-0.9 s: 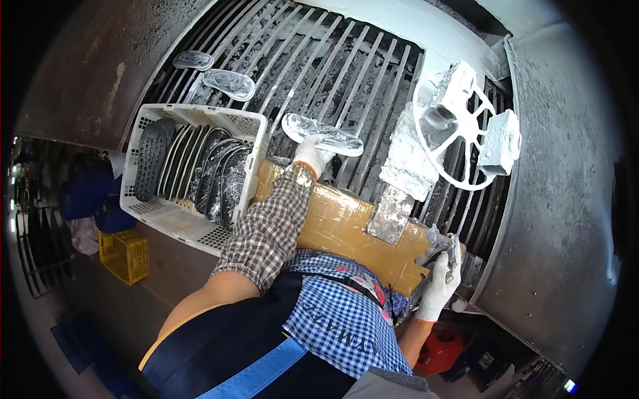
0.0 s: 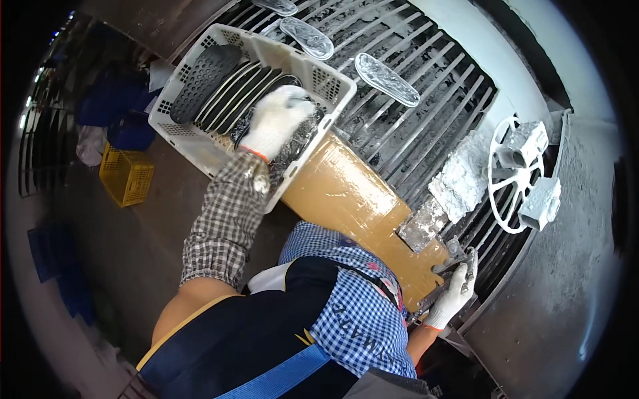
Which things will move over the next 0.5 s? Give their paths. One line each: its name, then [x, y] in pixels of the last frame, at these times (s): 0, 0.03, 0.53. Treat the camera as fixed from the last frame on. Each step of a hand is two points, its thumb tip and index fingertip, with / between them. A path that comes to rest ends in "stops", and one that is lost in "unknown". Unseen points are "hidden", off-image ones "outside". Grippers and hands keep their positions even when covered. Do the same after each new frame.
left hand: [316, 108]/[313, 100] [305, 109]/[298, 98] [297, 136]/[280, 113]

